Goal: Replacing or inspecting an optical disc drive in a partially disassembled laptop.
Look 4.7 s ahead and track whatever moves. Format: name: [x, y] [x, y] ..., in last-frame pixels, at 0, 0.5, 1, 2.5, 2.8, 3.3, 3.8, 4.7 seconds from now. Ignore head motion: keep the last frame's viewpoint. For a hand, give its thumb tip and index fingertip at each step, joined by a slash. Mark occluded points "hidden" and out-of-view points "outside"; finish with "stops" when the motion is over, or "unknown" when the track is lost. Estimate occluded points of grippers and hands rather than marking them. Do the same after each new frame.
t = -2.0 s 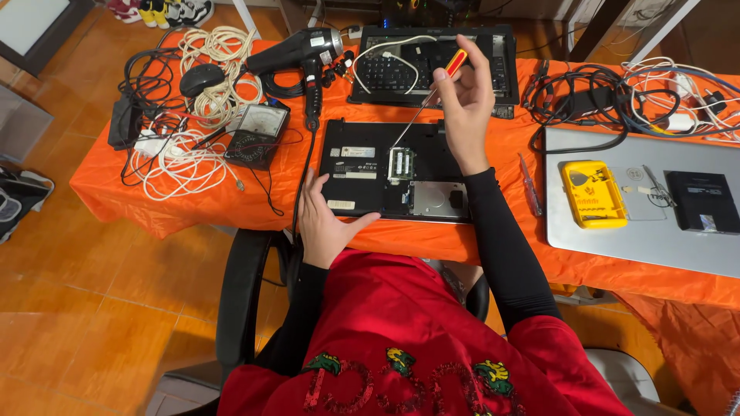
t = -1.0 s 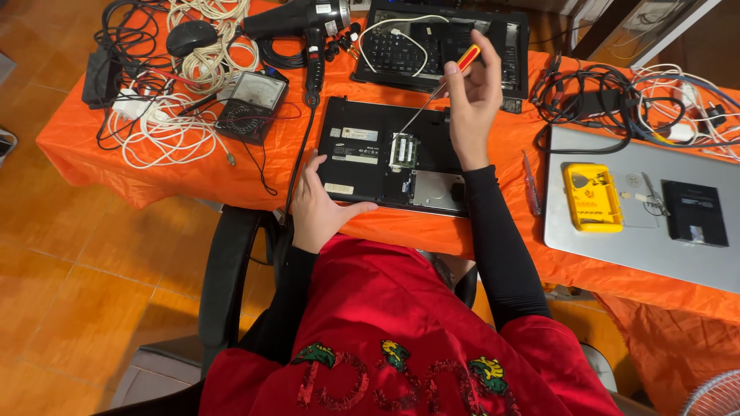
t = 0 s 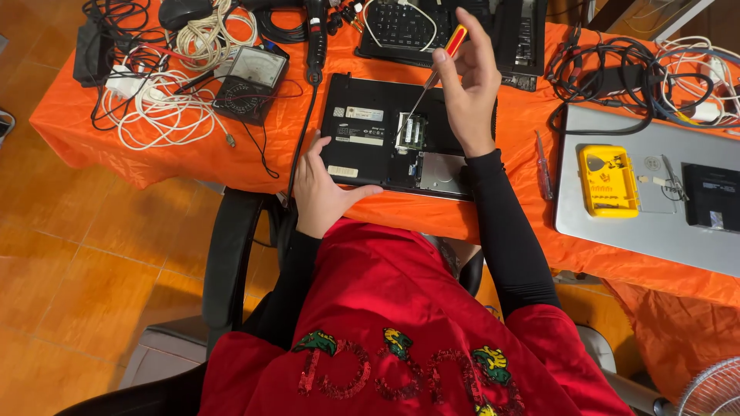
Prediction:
red and yellow screwdriver: [437, 72] [436, 69] [437, 73] [431, 81] [431, 80] [432, 80] [432, 80] [414, 85]
right hand: [437, 55]/[462, 15] [434, 58]/[458, 15] [436, 58]/[465, 12] [427, 66]/[449, 30] [427, 67]/[449, 33] [428, 64]/[452, 30] [425, 68]/[451, 30] [405, 80]/[419, 41]

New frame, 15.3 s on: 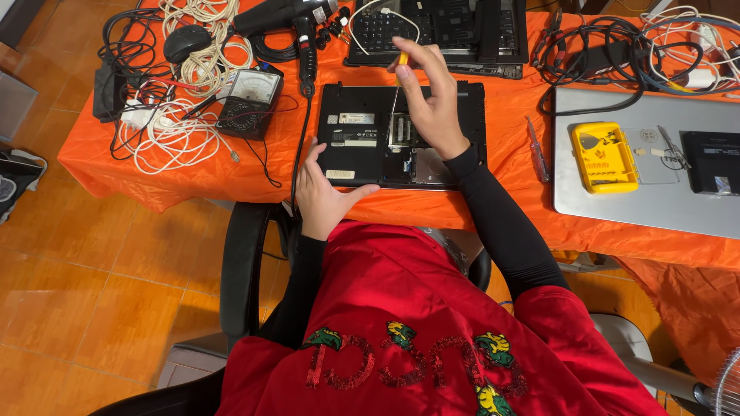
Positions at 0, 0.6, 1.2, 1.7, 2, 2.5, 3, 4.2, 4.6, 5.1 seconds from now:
red and yellow screwdriver: [398, 86] [398, 86] [394, 88] [392, 88] [395, 89] [397, 88] [397, 87] [397, 88] [433, 63] [477, 48]
left hand: [375, 187]/[321, 147] [375, 188]/[322, 147] [376, 187]/[322, 147] [375, 187]/[322, 147] [376, 188]/[322, 147] [376, 187]/[322, 147] [374, 187]/[321, 146] [374, 189]/[315, 145] [375, 191]/[319, 146] [338, 154]/[309, 135]
right hand: [399, 69]/[394, 40] [400, 69]/[394, 43] [392, 75]/[390, 50] [391, 76]/[386, 50] [389, 81]/[389, 54] [394, 76]/[391, 50] [397, 74]/[397, 43] [392, 80]/[395, 49] [450, 43]/[467, 22] [489, 41]/[501, 37]

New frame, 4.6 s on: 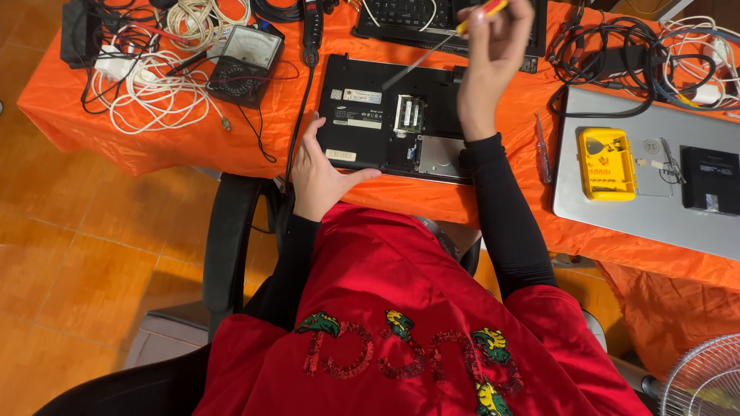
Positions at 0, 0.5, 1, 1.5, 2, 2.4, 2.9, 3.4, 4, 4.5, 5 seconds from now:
red and yellow screwdriver: [451, 37] [497, 24] [468, 32] [449, 51] [452, 61] [438, 58] [450, 62] [459, 75] [518, 46] hidden hidden
left hand: [376, 172]/[319, 120] [340, 129]/[308, 106] [356, 120]/[325, 93] [617, 390]/[644, 395] [445, 213]/[468, 186] [316, 66]/[324, 39] [299, 66]/[307, 36] [329, 125]/[309, 97] [339, 140]/[309, 110] [341, 142]/[312, 108] [339, 137]/[314, 104]
right hand: [473, 15]/outside [511, 17]/[524, 13] [484, 41]/[482, 14] [480, 59]/[464, 43] [481, 56]/[477, 59] [467, 60]/[451, 49] [477, 48]/[468, 37] [492, 90]/[487, 72] [554, 29]/[549, 28] outside outside

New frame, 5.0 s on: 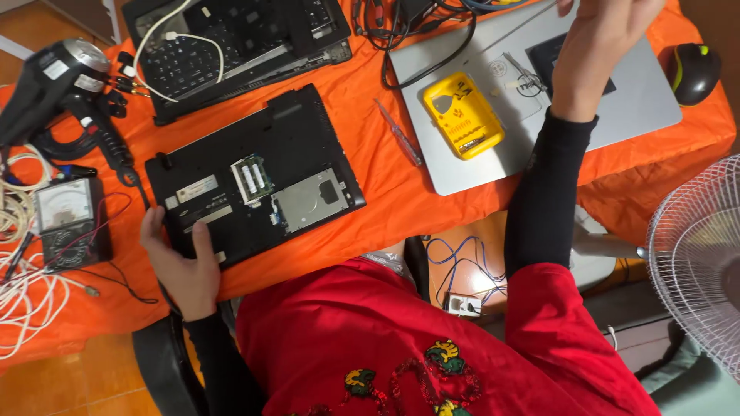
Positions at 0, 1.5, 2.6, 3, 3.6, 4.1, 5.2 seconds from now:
red and yellow screwdriver: hidden [518, 18] outside [384, 2] [350, 13] [351, 19] [343, 33]
left hand: [199, 224]/[154, 210] [201, 226]/[159, 211] [203, 229]/[163, 214] [208, 228]/[171, 214] [350, 203]/[332, 164] [353, 164]/[345, 137] [344, 164]/[335, 136]
right hand: outside outside outside outside outside outside outside/[368, 4]

